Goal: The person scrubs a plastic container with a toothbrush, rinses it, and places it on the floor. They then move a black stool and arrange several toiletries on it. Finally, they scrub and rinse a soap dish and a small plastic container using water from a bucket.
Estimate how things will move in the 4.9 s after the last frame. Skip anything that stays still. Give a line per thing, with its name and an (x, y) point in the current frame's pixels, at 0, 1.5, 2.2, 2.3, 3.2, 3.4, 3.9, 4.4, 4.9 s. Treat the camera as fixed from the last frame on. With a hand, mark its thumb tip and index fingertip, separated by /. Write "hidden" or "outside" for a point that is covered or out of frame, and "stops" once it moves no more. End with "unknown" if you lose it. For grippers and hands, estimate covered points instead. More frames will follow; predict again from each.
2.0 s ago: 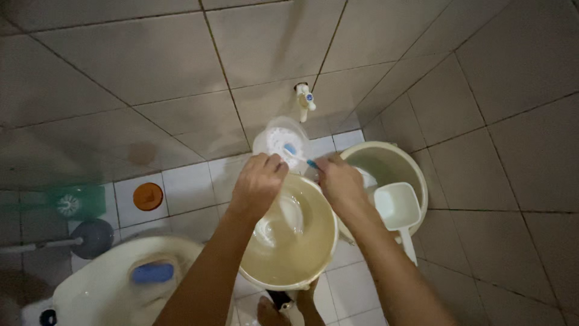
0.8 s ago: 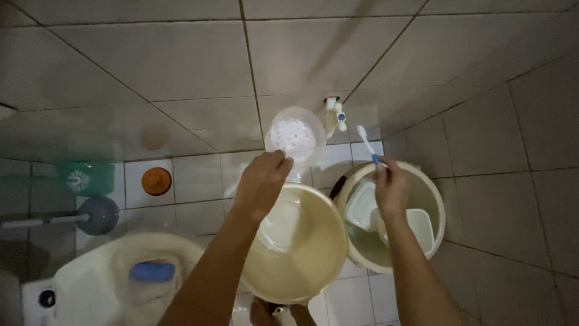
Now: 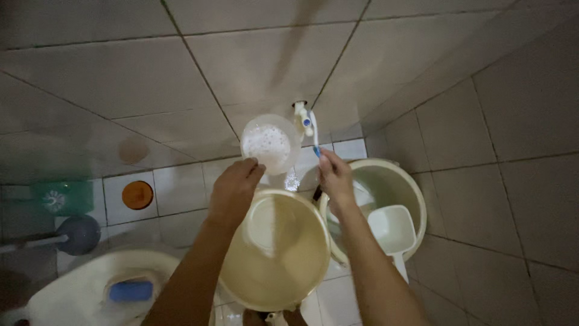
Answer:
white and blue toothbrush: (317, 149) (343, 138) (343, 141) (338, 167) (333, 157) (329, 149) (343, 134) (328, 144) (322, 158)
right hand: (320, 159)/(316, 153) (355, 145)/(350, 147) (352, 149)/(351, 149) (344, 174)/(342, 174) (336, 164)/(337, 162) (334, 163)/(336, 160) (357, 138)/(353, 137) (335, 149)/(331, 157) (328, 167)/(322, 165)

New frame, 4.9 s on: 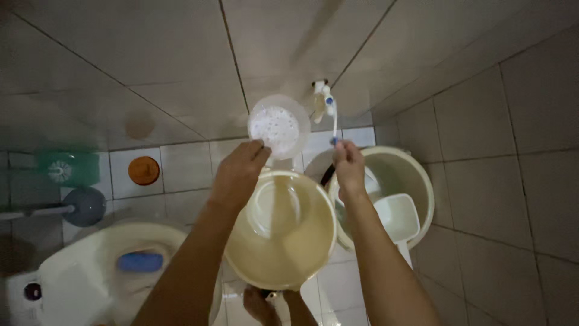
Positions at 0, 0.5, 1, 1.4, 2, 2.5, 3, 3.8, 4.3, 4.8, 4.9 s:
white and blue toothbrush: (335, 138) (333, 149) (369, 141) (357, 125) (344, 128) (312, 151) (375, 123) (360, 101) (346, 98) (354, 145) (345, 160)
right hand: (340, 147)/(334, 145) (339, 153)/(340, 148) (371, 151)/(371, 151) (364, 132)/(364, 127) (351, 134)/(342, 138) (317, 155)/(314, 150) (384, 132)/(385, 127) (370, 99)/(368, 103) (345, 95)/(352, 104) (361, 151)/(362, 150) (355, 161)/(356, 161)

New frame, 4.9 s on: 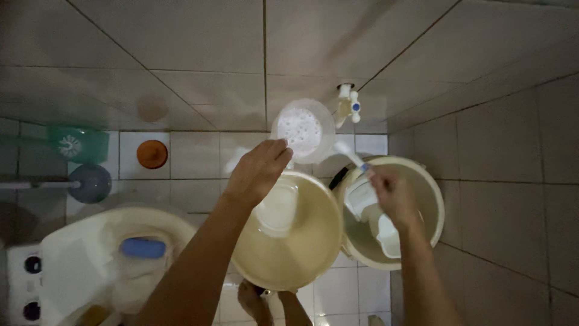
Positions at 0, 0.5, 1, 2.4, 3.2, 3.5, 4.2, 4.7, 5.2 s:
white and blue toothbrush: (362, 166) (351, 136) (354, 137) (323, 134) (360, 122) (353, 110) (349, 143) (345, 159) (332, 156)
clear round plastic container: (304, 130) (297, 127) (297, 126) (287, 109) (294, 124) (292, 122) (288, 121) (292, 109) (265, 121)
left hand: (278, 165)/(286, 151) (276, 162)/(281, 150) (280, 155)/(279, 148) (265, 148)/(273, 136) (271, 154)/(279, 142) (267, 156)/(275, 143) (262, 151)/(273, 141) (283, 133)/(288, 131) (256, 158)/(264, 147)
right hand: (374, 169)/(373, 168) (349, 152)/(350, 135) (356, 150)/(358, 138) (324, 146)/(327, 137) (367, 127)/(364, 123) (364, 116)/(361, 113) (355, 150)/(353, 146) (351, 166)/(349, 162) (340, 180)/(340, 159)

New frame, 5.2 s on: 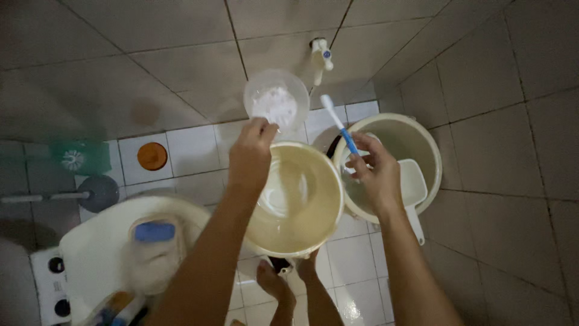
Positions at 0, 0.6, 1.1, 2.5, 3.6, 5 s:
white and blue toothbrush: (345, 134) (256, 190) (205, 269) hidden hidden hidden
clear round plastic container: (276, 101) (263, 170) (199, 250) hidden hidden hidden
white water dipper: (407, 186) (407, 186) (407, 186) (407, 186) (412, 229) (382, 176)
left hand: (268, 138)/(275, 126) (252, 211)/(261, 195) (201, 289)/(201, 274) (265, 269)/(271, 259) (327, 215)/(330, 206) (264, 175)/(266, 165)
right hand: (354, 158)/(354, 137) (268, 211)/(259, 192) (228, 254)/(228, 236) (324, 237)/(326, 231) (389, 225)/(382, 228) (374, 210)/(377, 195)

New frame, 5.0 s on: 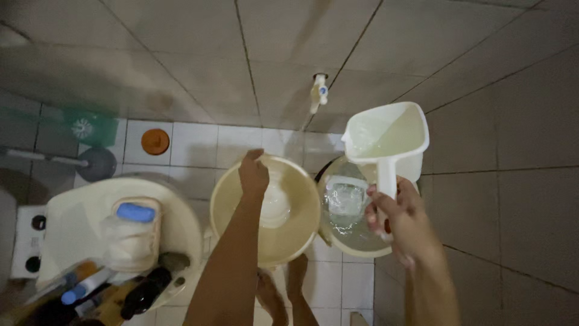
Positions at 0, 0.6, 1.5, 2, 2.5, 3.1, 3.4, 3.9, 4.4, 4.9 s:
pale yellow bucket: (265, 210) (274, 201) (283, 166) (261, 177) (255, 155) (297, 166) (315, 220) (281, 286) (306, 258) (283, 236)
white water dipper: (386, 136) (384, 127) (383, 216) (380, 184) stops
left hand: (259, 163)/(262, 153) (244, 227)/(219, 229) (255, 207)/(250, 205) (224, 253)/(220, 243) (133, 208)/(142, 209) (155, 202)/(170, 195) (221, 194)/(228, 206) (233, 168)/(248, 171) (263, 132)/(268, 133) (221, 183)/(232, 193)
right hand: (374, 194)/(377, 182) (375, 180)/(373, 168) (382, 236)/(377, 241) (333, 189)/(342, 170) (357, 186)/(373, 151) (391, 253)/(429, 207) outside/(329, 317) (281, 184)/(326, 198) (306, 140)/(335, 150) (262, 246)/(290, 204)

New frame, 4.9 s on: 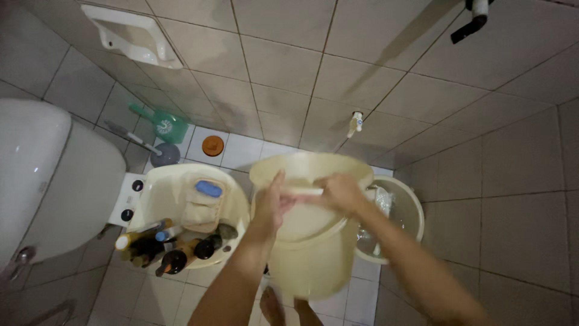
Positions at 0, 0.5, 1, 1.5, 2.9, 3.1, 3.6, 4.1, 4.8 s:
pale yellow bucket: (309, 222) (308, 176) (312, 171) (308, 175) (287, 177) (287, 177) (287, 177) (287, 177) hidden
greyish cream bucket: (385, 218) (385, 218) (385, 218) (385, 218) (394, 198) (391, 188) (364, 194) (364, 194) hidden
left hand: (280, 177)/(284, 185) (284, 198)/(271, 194) (294, 196)/(286, 191) (300, 196)/(285, 191) (381, 220)/(367, 217) (385, 215)/(368, 213) (327, 226)/(329, 219) (198, 307)/(197, 301) outside
right hand: (304, 203)/(318, 188) (350, 196)/(353, 196) (343, 193)/(348, 186) (387, 211)/(391, 209) (416, 217)/(427, 215) (419, 206)/(433, 203) (344, 228)/(342, 214) (241, 289)/(232, 281) outside

